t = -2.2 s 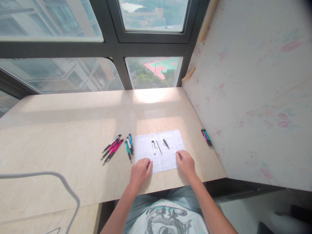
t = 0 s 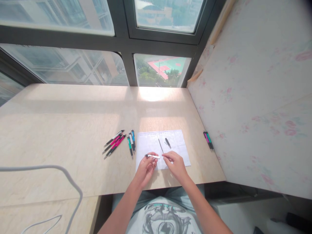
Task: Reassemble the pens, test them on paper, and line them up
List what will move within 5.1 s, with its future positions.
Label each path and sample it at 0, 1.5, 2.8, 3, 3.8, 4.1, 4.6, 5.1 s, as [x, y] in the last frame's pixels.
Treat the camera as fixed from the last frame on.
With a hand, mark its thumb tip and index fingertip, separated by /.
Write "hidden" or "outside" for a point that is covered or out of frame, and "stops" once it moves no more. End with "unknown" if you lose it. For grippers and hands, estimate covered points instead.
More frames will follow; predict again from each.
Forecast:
white pen barrel: [153, 156] [153, 157] [150, 154] [152, 155] [150, 154] [147, 154] [146, 153] [147, 151]
thin ink refill: [161, 147] [160, 145] [161, 155] [161, 156] [159, 154] [156, 154] stops
left hand: [154, 157]/[154, 155] [152, 156]/[155, 156] [150, 154]/[152, 153] [152, 155]/[153, 154] [151, 155]/[152, 153] [148, 154]/[149, 153] [147, 154]/[148, 153] [149, 152]/[150, 151]
right hand: [166, 158]/[162, 157] [164, 151]/[164, 153] [170, 157]/[167, 157] [168, 158]/[165, 160] [169, 152]/[167, 150] [167, 144]/[167, 145] [167, 144]/[166, 146] [172, 154]/[170, 155]

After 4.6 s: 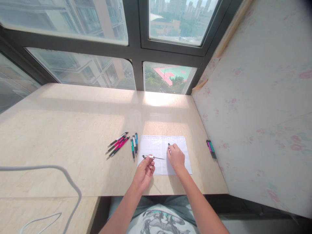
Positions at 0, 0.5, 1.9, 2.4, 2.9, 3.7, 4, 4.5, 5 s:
white pen barrel: [149, 157] [149, 154] [152, 157] [151, 157] [149, 156] [154, 158] stops
black pen grip section: [169, 145] [169, 145] [169, 145] [172, 147] [178, 156] [168, 159] [168, 160] stops
left hand: [150, 157]/[151, 156] [151, 155]/[152, 154] [154, 158]/[155, 157] [153, 158]/[154, 157] [152, 157]/[152, 156] [157, 159]/[157, 158] stops
right hand: [169, 149]/[168, 151] [174, 160]/[172, 160] [174, 156]/[173, 151] [176, 152]/[174, 151] [183, 158]/[182, 157] [173, 162]/[172, 161] [174, 162]/[172, 161] [175, 162]/[174, 168] [174, 162]/[173, 169]

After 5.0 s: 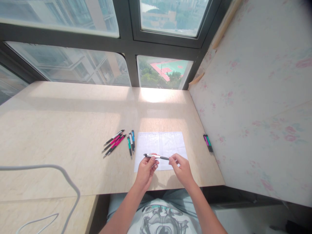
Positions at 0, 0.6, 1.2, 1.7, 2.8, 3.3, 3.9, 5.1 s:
white pen barrel: [152, 156] [153, 157] [156, 157] [156, 158] [165, 162] [194, 147] [199, 146] [206, 139]
black pen grip section: [165, 158] [165, 159] [166, 160] [166, 159] [160, 153] [201, 156] [205, 155] hidden
left hand: [156, 157]/[156, 156] [156, 159]/[156, 157] [156, 159]/[156, 158] [156, 159]/[156, 158] [162, 161]/[161, 161] [158, 165]/[158, 164] stops
right hand: [171, 158]/[171, 165] [170, 160]/[169, 163] [170, 159]/[170, 168] [169, 159]/[170, 169] [163, 168]/[161, 166] [197, 156]/[197, 155] [204, 155]/[202, 153] [204, 149]/[201, 146]

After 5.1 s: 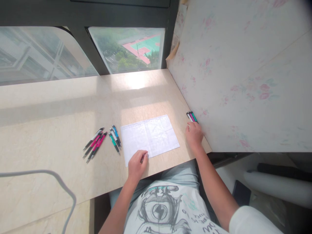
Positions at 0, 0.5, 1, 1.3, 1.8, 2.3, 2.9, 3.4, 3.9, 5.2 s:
green pen barrel: [113, 140] [113, 140] [113, 140] [112, 139] [107, 140] [134, 149] [138, 151] [138, 151] [143, 153] [141, 151]
black pen grip section: [117, 149] [117, 149] [117, 149] [124, 149] [135, 149] [146, 149] [150, 148] [150, 149] [154, 147] [155, 149]
left hand: [146, 156]/[148, 155] [132, 151]/[133, 147] [114, 148]/[112, 145] [117, 144]/[111, 141] [112, 147]/[107, 144] [142, 150]/[139, 148] [144, 150]/[144, 148] [145, 150]/[144, 150] [152, 152]/[152, 147] [146, 149]/[146, 147]
right hand: [190, 127]/[187, 125] [160, 146]/[155, 146] [162, 146]/[158, 145] [160, 148]/[155, 146] [159, 147]/[154, 147] [151, 146]/[150, 152] [154, 143]/[154, 154] [154, 147]/[155, 156] [158, 141]/[157, 152] [154, 148]/[155, 151]

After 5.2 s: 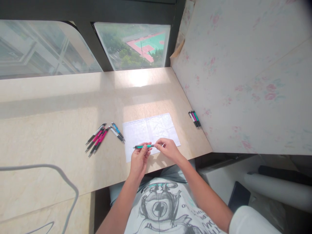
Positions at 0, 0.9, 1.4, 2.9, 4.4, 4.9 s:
green pen barrel: [142, 147] [143, 147] [141, 145] [139, 145] [137, 141] [138, 141]
black pen grip section: [156, 146] [158, 145] [157, 143] [155, 140] [156, 123] [160, 125]
left hand: [146, 145]/[146, 144] [147, 146]/[146, 144] [146, 146]/[145, 144] [144, 145]/[141, 142] [139, 141]/[139, 140] [140, 142]/[140, 140]
right hand: [155, 145]/[155, 148] [156, 145]/[153, 146] [154, 146]/[151, 144] [160, 142]/[158, 140] [162, 125]/[161, 125] [164, 126]/[165, 125]

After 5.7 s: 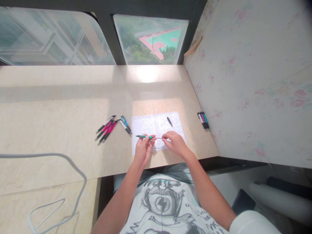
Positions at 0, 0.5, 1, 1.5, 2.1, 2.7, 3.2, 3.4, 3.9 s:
thin ink refill: [158, 138] [157, 139] [155, 140] [162, 134] [161, 120] [163, 119] [167, 126] stops
left hand: [149, 137]/[147, 136] [147, 137]/[146, 137] [148, 137]/[146, 136] [143, 136]/[142, 135] [148, 139]/[146, 137] stops
right hand: [164, 139]/[163, 141] [167, 124]/[166, 122] [159, 142]/[157, 143] [168, 139]/[167, 140] [165, 125]/[165, 126] [167, 125]/[168, 127] [171, 132]/[171, 134] stops

